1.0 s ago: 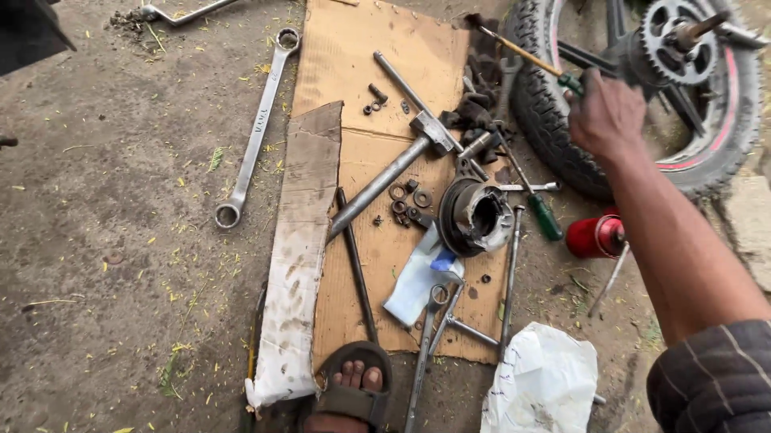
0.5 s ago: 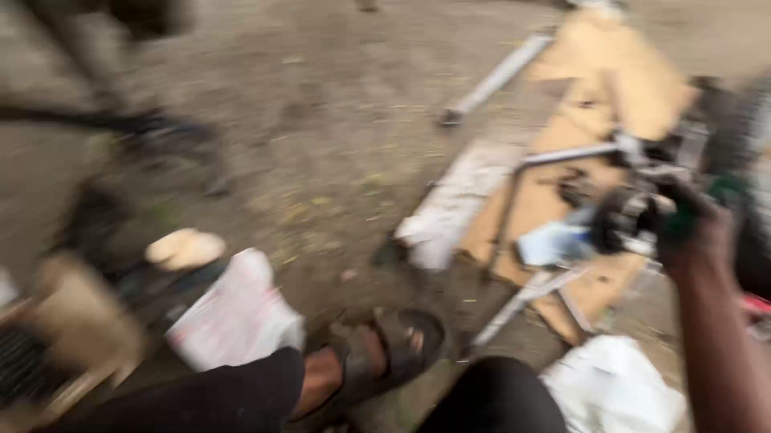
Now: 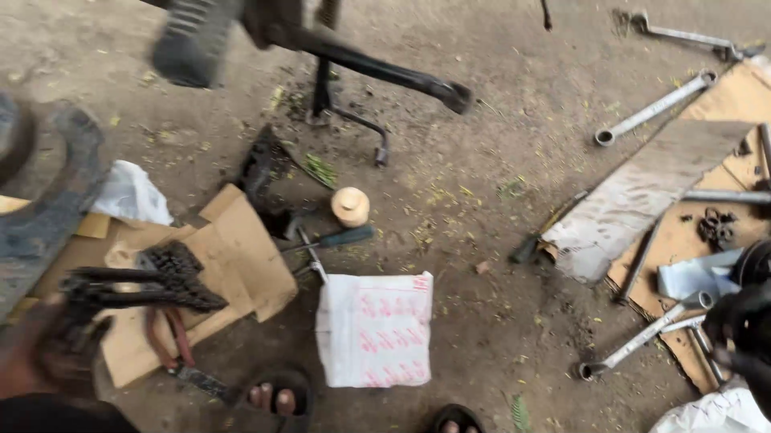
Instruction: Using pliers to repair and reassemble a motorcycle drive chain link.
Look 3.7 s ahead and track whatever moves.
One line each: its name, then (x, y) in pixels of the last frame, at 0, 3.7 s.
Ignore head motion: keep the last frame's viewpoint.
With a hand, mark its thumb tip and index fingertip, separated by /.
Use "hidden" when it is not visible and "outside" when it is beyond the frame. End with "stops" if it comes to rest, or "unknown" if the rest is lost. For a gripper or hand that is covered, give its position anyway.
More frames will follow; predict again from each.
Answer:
black motorcycle drive chain: (163, 281) (64, 289)
right hand: (713, 327)/(752, 332) (57, 299)/outside

